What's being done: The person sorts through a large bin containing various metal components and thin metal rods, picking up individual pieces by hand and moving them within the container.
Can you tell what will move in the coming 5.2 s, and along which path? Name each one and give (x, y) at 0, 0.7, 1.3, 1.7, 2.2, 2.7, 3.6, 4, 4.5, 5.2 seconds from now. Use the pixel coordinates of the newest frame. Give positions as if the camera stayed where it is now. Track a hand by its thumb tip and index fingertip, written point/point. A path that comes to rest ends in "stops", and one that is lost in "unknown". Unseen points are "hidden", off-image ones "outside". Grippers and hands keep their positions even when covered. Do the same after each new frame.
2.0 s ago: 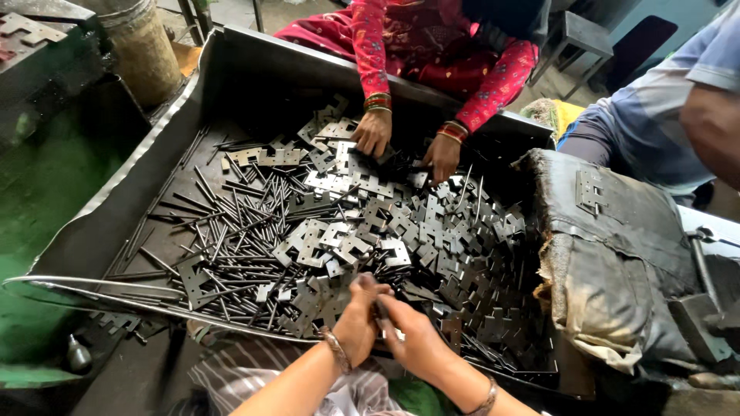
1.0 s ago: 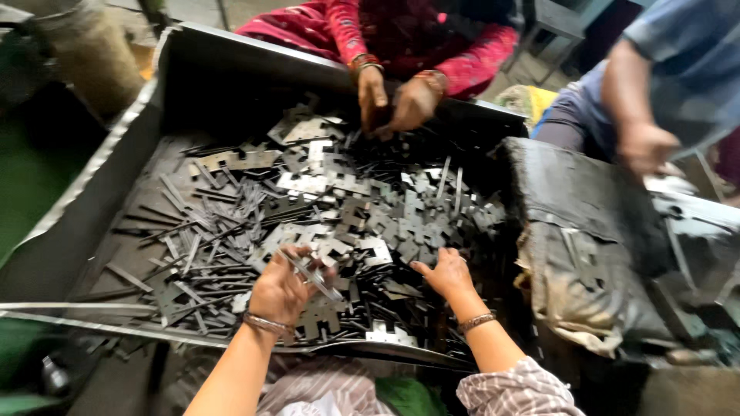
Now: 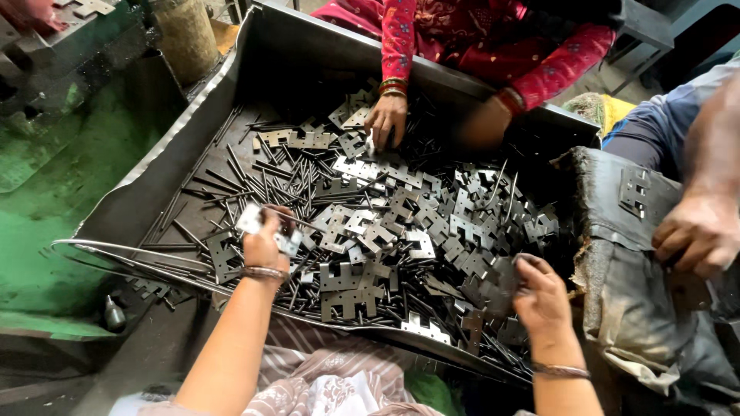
notched steel hinge leaf: (268, 228) (398, 263) (637, 286) (648, 291) (648, 291) hidden hidden hidden hidden hidden
notched steel hinge leaf: (499, 285) (410, 261) (645, 289) (661, 294) (661, 294) hidden hidden hidden hidden hidden
notched steel hinge leaf: hidden hidden hidden (346, 269) (321, 239) (356, 251) (424, 276) (685, 260) (652, 292) (652, 292)
notched steel hinge leaf: hidden hidden hidden hidden (493, 279) (486, 298) (434, 276) (688, 260) (662, 294) (662, 294)
notched steel hinge leaf: hidden hidden hidden hidden hidden hidden hidden hidden (370, 258) (297, 252)
left hand: (273, 210)/(277, 213) (386, 273)/(398, 266) (343, 293)/(329, 263) (336, 283)/(328, 259) (319, 211)/(323, 208) (300, 263)/(300, 256) (410, 272)/(418, 262) (370, 256)/(375, 250) (374, 271)/(365, 269) (308, 267)/(313, 232)
right hand: (514, 264)/(514, 257) (421, 284)/(417, 255) (593, 273)/(596, 254) (483, 307)/(467, 287) (503, 286)/(502, 267) (502, 305)/(501, 291) (443, 293)/(443, 263) (668, 287)/(689, 264) (480, 265)/(476, 248) (462, 274)/(474, 257)

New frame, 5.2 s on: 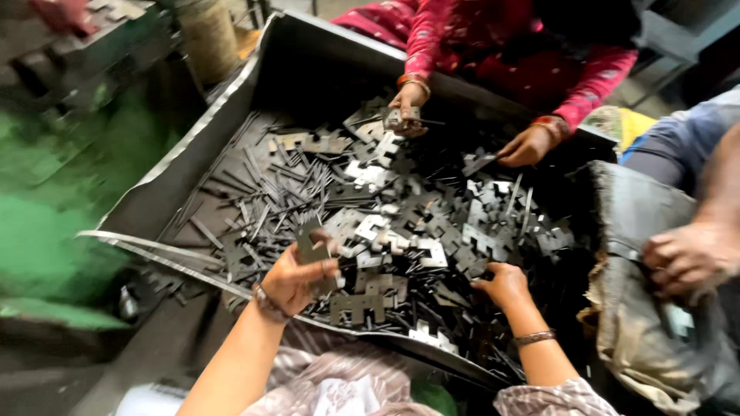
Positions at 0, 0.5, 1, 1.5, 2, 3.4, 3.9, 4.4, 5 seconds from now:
notched steel hinge leaf: (314, 254) (344, 238) (377, 233) (401, 299) (650, 266) hidden hidden hidden hidden
notched steel hinge leaf: (476, 270) (496, 271) (486, 282) (410, 295) (656, 267) hidden hidden hidden hidden
notched steel hinge leaf: hidden hidden hidden hidden (374, 291) (390, 291) (362, 260) (403, 296) (412, 290)
notched steel hinge leaf: hidden hidden hidden hidden hidden (482, 325) (487, 306) (412, 297) (422, 287)
left hand: (324, 269)/(330, 236) (360, 253)/(362, 236) (391, 241)/(384, 236) (396, 267)/(417, 272) (352, 311)/(351, 288) (361, 314)/(367, 289) (372, 279)/(377, 272) (385, 272)/(412, 282) (388, 261)/(416, 266)
right hand: (475, 286)/(488, 270) (505, 275)/(509, 270) (500, 291)/(503, 276) (421, 306)/(421, 271) (638, 292)/(656, 265) (505, 319)/(509, 315) (485, 300)/(482, 285) (418, 340)/(406, 291) (410, 326)/(413, 296)

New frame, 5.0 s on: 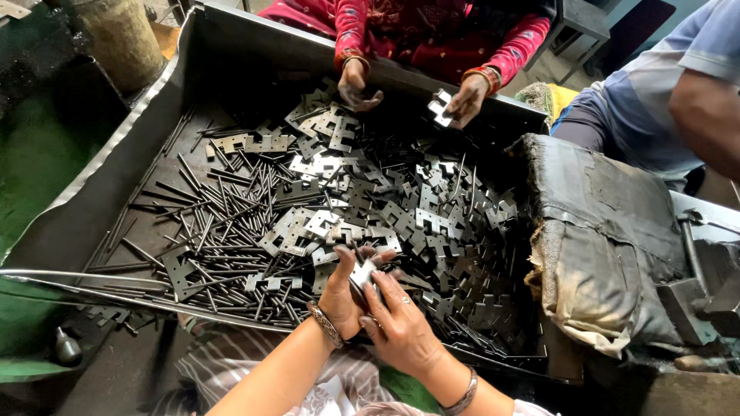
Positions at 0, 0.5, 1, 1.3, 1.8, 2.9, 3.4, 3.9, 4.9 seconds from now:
notched steel hinge leaf: (361, 278) (493, 246) (602, 255) (602, 255) (602, 255) hidden hidden hidden hidden
notched steel hinge leaf: (367, 275) (499, 246) (613, 257) (613, 257) (613, 257) hidden hidden hidden hidden
notched steel hinge leaf: hidden hidden hidden (310, 264) hidden (313, 282) (320, 282) (349, 280) (593, 248)
notched steel hinge leaf: hidden hidden hidden hidden hidden (465, 255) (469, 276) (357, 280) (606, 253)
left hand: (340, 252)/(370, 254) (330, 302)/(322, 293) (368, 293)/(366, 293) (311, 253)/(320, 251) (307, 316)/(306, 313) (312, 296)/(311, 286) (316, 293)/(318, 286) (338, 264)/(364, 266) (339, 272)/(336, 267)
right hand: (370, 314)/(369, 284) (506, 258)/(506, 241) (551, 263)/(548, 253) (475, 316)/(457, 295) (477, 306)/(475, 305) (476, 245)/(473, 231) (473, 260)/(463, 245) (375, 296)/(372, 260) (434, 246)/(436, 225)

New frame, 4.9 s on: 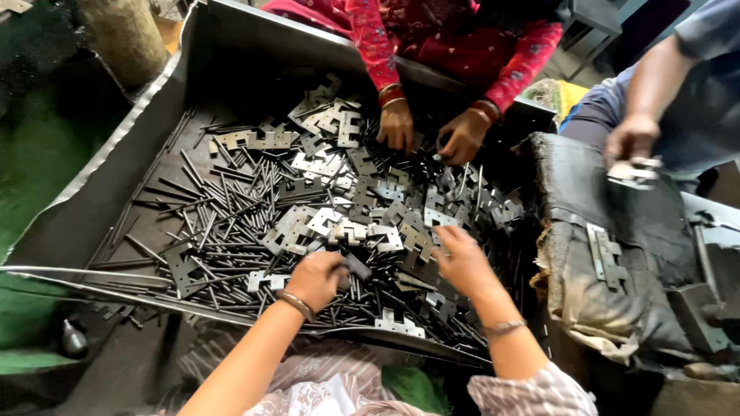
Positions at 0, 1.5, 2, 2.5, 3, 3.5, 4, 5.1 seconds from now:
notched steel hinge leaf: (353, 266) (328, 257) (379, 285) (609, 232) (600, 260) (600, 260) (600, 260) hidden
notched steel hinge leaf: hidden (436, 276) (388, 282) (614, 232) (612, 261) (612, 261) (612, 261) hidden
notched steel hinge leaf: hidden hidden hidden (285, 285) (333, 276) (355, 250) (384, 300) (432, 266)
notched steel hinge leaf: hidden hidden hidden hidden hidden (470, 270) (460, 284) (442, 268)
left hand: (343, 273)/(341, 268) (356, 263)/(357, 259) (381, 282)/(384, 278) (276, 289)/(260, 276) (323, 282)/(318, 271) (356, 266)/(363, 246) (374, 294)/(373, 290) (343, 252)/(319, 231)
right hand: (439, 250)/(441, 228) (434, 287)/(435, 262) (400, 300)/(394, 270) (604, 261)/(618, 227) (431, 280)/(435, 254) (463, 272)/(467, 264) (466, 288)/(468, 273) (455, 283)/(451, 256)

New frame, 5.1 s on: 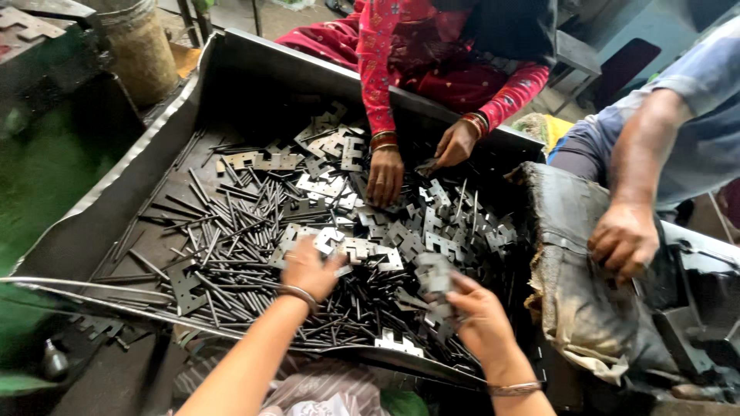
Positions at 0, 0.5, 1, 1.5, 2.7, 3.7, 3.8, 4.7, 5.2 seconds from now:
notched steel hinge leaf: (429, 277) (590, 248) (580, 270) hidden hidden hidden hidden hidden hidden
notched steel hinge leaf: (438, 278) (594, 250) (599, 275) hidden hidden hidden hidden hidden hidden
notched steel hinge leaf: hidden (321, 236) (309, 242) (301, 251) (358, 298) (594, 267) (598, 291) stops
notched steel hinge leaf: hidden hidden hidden (439, 288) (370, 292) (601, 267) (611, 293) stops
notched steel hinge leaf: hidden hidden hidden hidden hidden (315, 259) (312, 262) (306, 239) (358, 306)
notched steel hinge leaf: hidden hidden hidden hidden hidden hidden hidden (502, 292) (476, 302)
left hand: (344, 262)/(320, 242) (331, 258)/(299, 239) (316, 265)/(284, 237) (307, 251)/(317, 239) (342, 267)/(367, 267) (330, 284)/(331, 267) (329, 286)/(329, 270) (324, 272)/(330, 241) (344, 307)/(351, 300)
right hand: (452, 293)/(447, 268) (586, 278)/(594, 243) (433, 304)/(439, 274) (438, 297)/(444, 280) (384, 304)/(379, 279) (570, 272)/(579, 257) (507, 264)/(513, 249) (517, 268)/(491, 267) (470, 294)/(466, 279)

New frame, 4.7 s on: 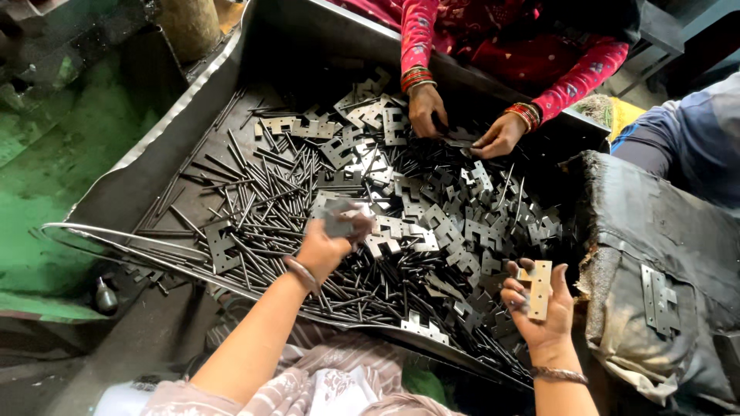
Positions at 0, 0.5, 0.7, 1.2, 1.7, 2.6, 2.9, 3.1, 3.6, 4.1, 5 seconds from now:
notched steel hinge leaf: (335, 214) (381, 286) (357, 246) (421, 271) (546, 276) (631, 281) (631, 281) (631, 281) hidden hidden hidden
notched steel hinge leaf: (535, 289) (504, 296) (479, 279) (431, 270) (560, 276) (645, 287) (645, 287) (645, 287) hidden hidden hidden
notched steel hinge leaf: hidden hidden hidden hidden hidden (342, 266) (354, 257) (372, 294) (364, 285) (355, 274) (431, 288)
notched steel hinge leaf: hidden hidden hidden hidden hidden hidden hidden (479, 265) (504, 279) (440, 269) (437, 286)
left hand: (351, 249)/(360, 219) (367, 285)/(373, 279) (375, 245)/(383, 244) (419, 283)/(417, 268) (366, 264)/(372, 258) (336, 237)/(349, 236) (356, 260)/(361, 261) (357, 298)/(359, 295) (358, 304)/(358, 297) (362, 257)/(376, 256) (342, 238)/(350, 223)
right hand: (556, 266)/(526, 262) (499, 287)/(496, 271) (476, 291)/(480, 265) (441, 293)/(442, 262) (556, 292)/(571, 266) (498, 270)/(506, 254) (475, 296)/(482, 270) (481, 298)/(483, 274) (510, 268)/(505, 260) (448, 298)/(438, 285) (447, 311)/(450, 285)

